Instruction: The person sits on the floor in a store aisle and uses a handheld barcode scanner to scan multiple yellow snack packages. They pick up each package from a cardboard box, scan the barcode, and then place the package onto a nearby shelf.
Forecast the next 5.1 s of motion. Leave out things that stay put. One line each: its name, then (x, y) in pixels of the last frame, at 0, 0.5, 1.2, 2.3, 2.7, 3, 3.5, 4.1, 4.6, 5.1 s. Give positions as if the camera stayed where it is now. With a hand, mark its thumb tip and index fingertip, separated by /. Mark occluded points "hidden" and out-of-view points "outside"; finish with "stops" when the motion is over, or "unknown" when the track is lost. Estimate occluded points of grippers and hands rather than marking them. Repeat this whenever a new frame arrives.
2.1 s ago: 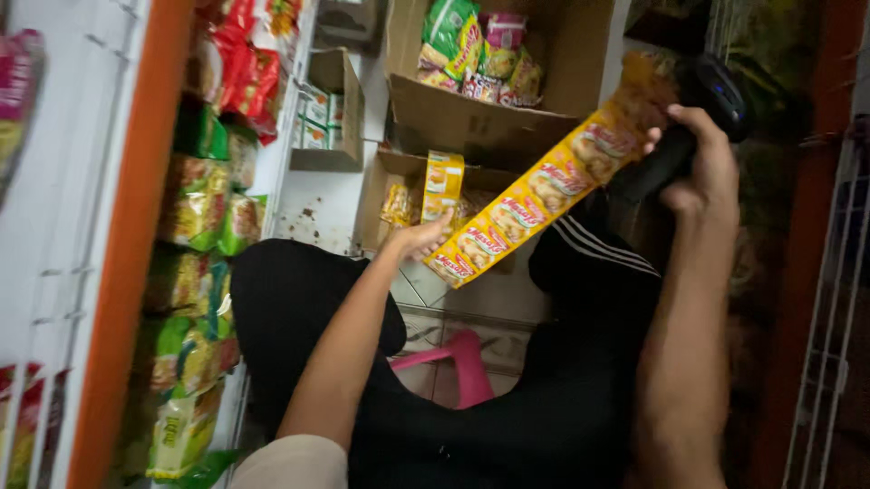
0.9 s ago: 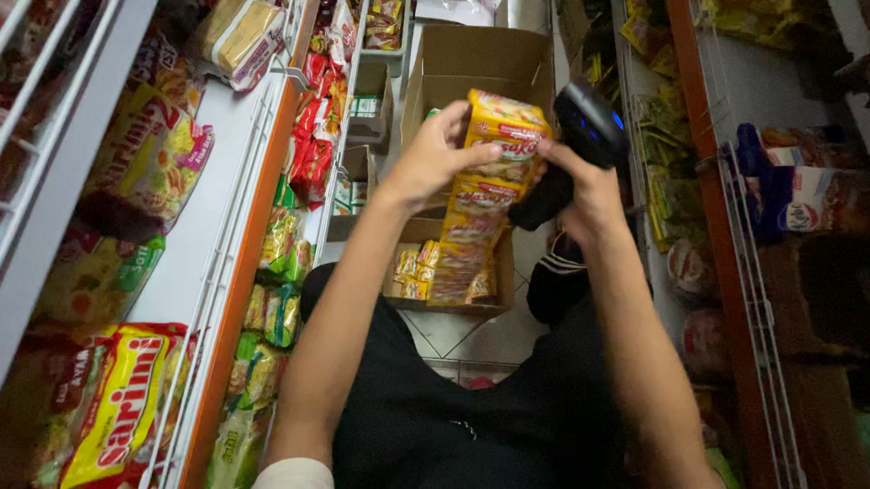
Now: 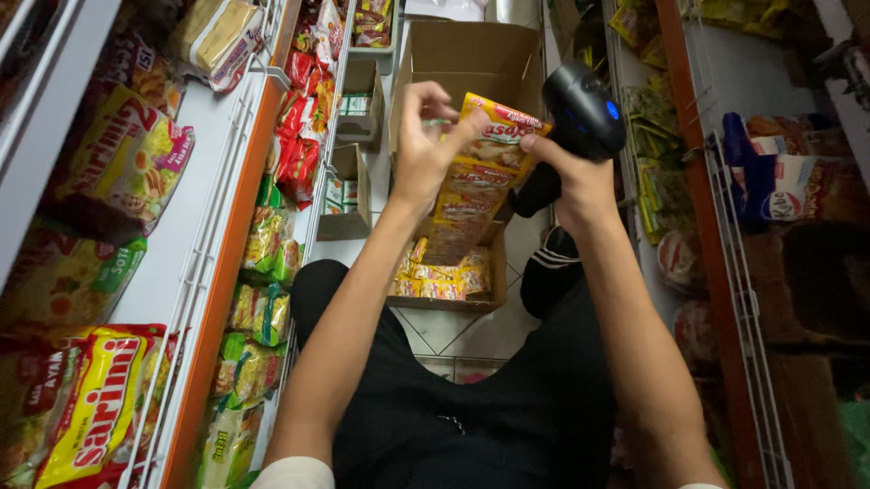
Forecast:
black handheld barcode scanner: (576, 128) (537, 185) (548, 166) (582, 250) (598, 250) (655, 264) (836, 338) outside outside outside
strip of yellow Masako sachets: (485, 163) (475, 131) (481, 214) (508, 254) (520, 265) (569, 276) (725, 304) outside outside outside
left hand: (483, 123)/(459, 97) (479, 116)/(474, 91) (477, 196)/(455, 154) (483, 252)/(498, 245) (519, 266)/(520, 243) (568, 264)/(574, 243) (737, 280)/(742, 236) outside outside outside
right hand: (526, 146)/(543, 120) (500, 193)/(511, 169) (517, 181)/(521, 160) (540, 259)/(554, 240) (557, 253)/(568, 236) (604, 259)/(618, 238) (789, 296)/(790, 283) outside outside outside

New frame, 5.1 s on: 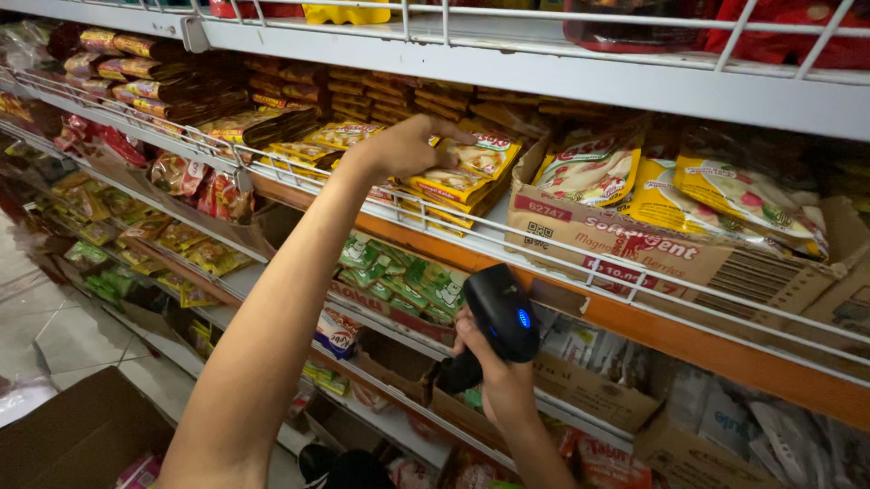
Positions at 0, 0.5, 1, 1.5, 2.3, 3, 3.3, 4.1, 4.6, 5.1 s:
black handheld barcode scanner: (493, 323) (477, 331) (347, 364) (162, 435) (173, 462) (188, 477) (188, 475) (177, 479) (172, 472) (123, 471)
strip of yellow Masako sachets: hidden hidden hidden hidden (196, 481) outside (206, 481) outside outside outside
left hand: (456, 166)/(473, 143) (463, 152)/(475, 138) (281, 345)/(289, 338) outside/(130, 488) (184, 482)/outside outside outside/(191, 479) outside outside outside
right hand: (464, 324)/(464, 309) (449, 335)/(450, 323) (329, 398)/(335, 371) (172, 464)/(169, 438) (200, 465)/(194, 442) (218, 483)/(204, 459) (216, 485)/(204, 458) (208, 485)/(197, 459) (196, 485)/(184, 456) outside

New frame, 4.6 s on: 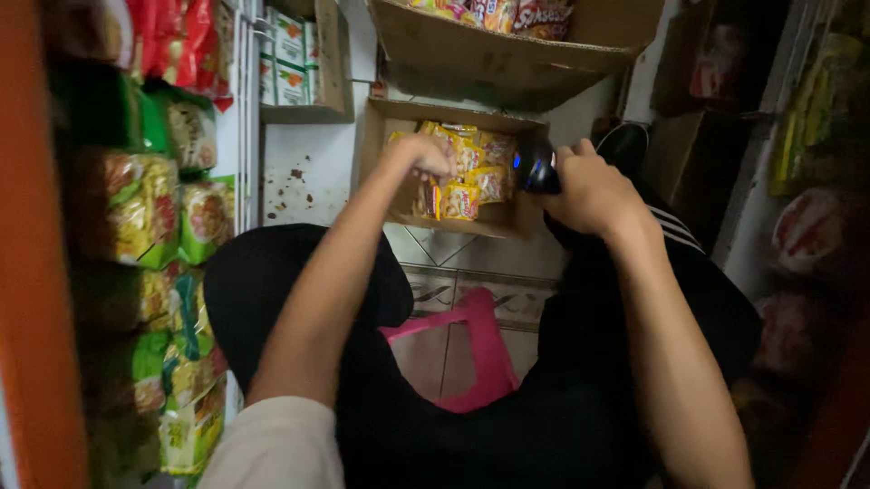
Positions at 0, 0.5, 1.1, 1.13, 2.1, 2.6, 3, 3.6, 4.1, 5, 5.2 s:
black handheld barcode scanner: (538, 170) (551, 130) (582, 138) (583, 137) (605, 143) (591, 146) (612, 130) (594, 141) (587, 147) (570, 141) (546, 174)
strip of yellow Masako sachets: (431, 182) (481, 183) (498, 121) (496, 118) (502, 160) (498, 152) (505, 159) (492, 188) (503, 150) (476, 160) (476, 164)
left hand: (441, 186)/(445, 180) (477, 164)/(481, 144) (472, 124)/(466, 54) (468, 120)/(462, 52) (491, 142)/(447, 45) (500, 173)/(458, 40) (499, 167)/(465, 38) (500, 166)/(460, 20) (459, 120)/(462, 72) (471, 147)/(470, 137) (474, 149)/(467, 141)
right hand: (548, 205)/(556, 166) (524, 166)/(525, 163) (555, 141)/(548, 128) (556, 144)/(549, 128) (569, 152)/(570, 132) (536, 159)/(551, 132) (554, 142)/(564, 114) (540, 163)/(552, 134) (537, 156)/(552, 135) (546, 175)/(560, 155) (560, 218)/(562, 172)

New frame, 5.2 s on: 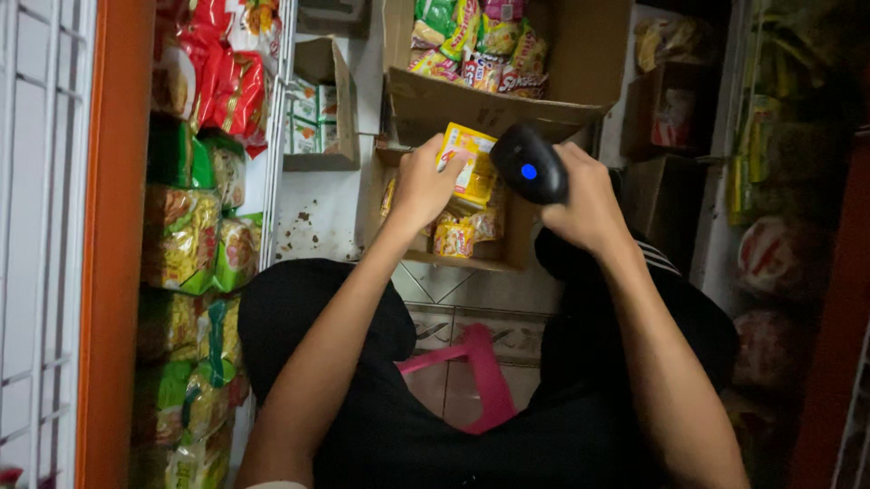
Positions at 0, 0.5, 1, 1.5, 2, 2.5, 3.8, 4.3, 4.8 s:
black handheld barcode scanner: (530, 166) (511, 185) (516, 172) (576, 148) (527, 167) (515, 182) (533, 179) (516, 175) (560, 152)
strip of yellow Masako sachets: (469, 166) (467, 169) (471, 152) (506, 152) (481, 145) (476, 162) (480, 165) (469, 159) (489, 155)
left hand: (466, 152)/(459, 147) (464, 162)/(462, 156) (469, 146)/(472, 139) (489, 161)/(489, 140) (466, 146)/(455, 118) (463, 165)/(466, 135) (472, 165)/(463, 144) (467, 169)/(461, 146) (489, 176)/(486, 146)
right hand: (547, 204)/(543, 163) (531, 216)/(520, 175) (514, 210)/(518, 172) (549, 156)/(546, 136) (544, 198)/(541, 162) (538, 215)/(522, 169) (553, 208)/(543, 164) (535, 207)/(529, 163) (536, 162)/(521, 141)

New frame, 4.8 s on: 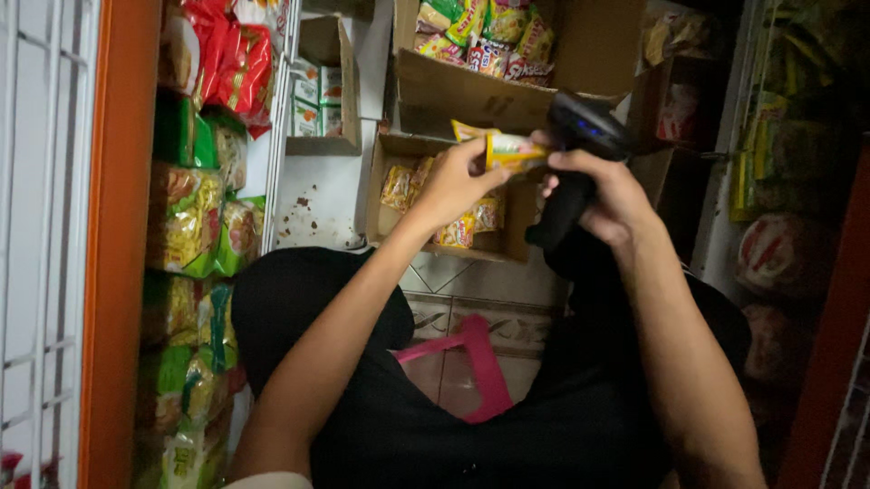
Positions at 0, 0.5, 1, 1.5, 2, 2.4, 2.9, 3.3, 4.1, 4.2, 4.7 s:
black handheld barcode scanner: (580, 153) (532, 182) (535, 168) (586, 150) (535, 183) (528, 180) (597, 139) (569, 135) (564, 139) (574, 141) (585, 129)
strip of yellow Masako sachets: (507, 152) (490, 154) (485, 155) (514, 158) (490, 159) (494, 154) (522, 123) (502, 149) (497, 134) (503, 125) (514, 153)
left hand: (504, 174)/(503, 143) (485, 161)/(480, 143) (489, 155)/(481, 141) (501, 166)/(498, 150) (484, 161)/(484, 142) (487, 155)/(485, 140) (505, 152)/(507, 127) (495, 146)/(488, 131) (493, 128)/(494, 118) (491, 124)/(499, 111) (510, 156)/(513, 134)
right hand: (556, 162)/(541, 140) (556, 210)/(547, 172) (543, 202)/(543, 158) (563, 164)/(554, 146) (564, 216)/(552, 168) (556, 213)/(546, 164) (568, 152)/(559, 126) (572, 169)/(579, 131) (546, 174)/(557, 142) (548, 172)/(544, 150) (560, 162)/(567, 140)

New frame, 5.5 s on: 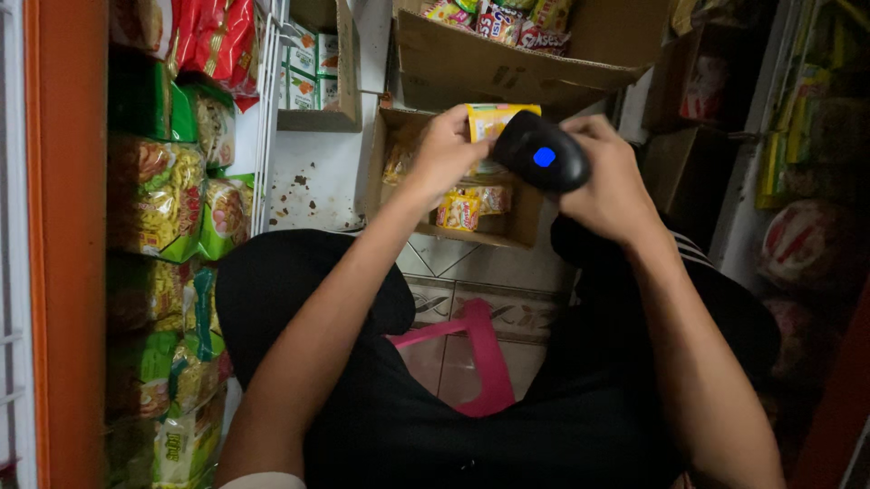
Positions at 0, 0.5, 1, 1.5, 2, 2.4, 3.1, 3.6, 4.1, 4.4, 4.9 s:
black handheld barcode scanner: (541, 153) (592, 116) (535, 176) (574, 144) (561, 147) (534, 187) (594, 146) (548, 179) (545, 180) (548, 165) (576, 134)
strip of yellow Masako sachets: (496, 130) (514, 151) (498, 148) (504, 146) (500, 159) (495, 155) (521, 168) (498, 162) (495, 159) (497, 158) (508, 163)
left hand: (495, 146)/(502, 110) (508, 149)/(513, 130) (489, 152)/(491, 136) (503, 139)/(509, 120) (497, 170)/(501, 139) (486, 167)/(491, 145) (509, 170)/(512, 154) (487, 164)/(492, 142) (485, 168)/(495, 144) (492, 157)/(497, 136) (501, 153)/(505, 143)
right hand: (551, 185)/(555, 136) (563, 153)/(568, 128) (563, 210)/(551, 161) (549, 178)/(544, 155) (562, 182)/(574, 146) (559, 219)/(549, 175) (562, 163)/(556, 147) (566, 215)/(562, 177) (560, 209)/(561, 186) (544, 200)/(549, 176) (555, 169)/(561, 152)

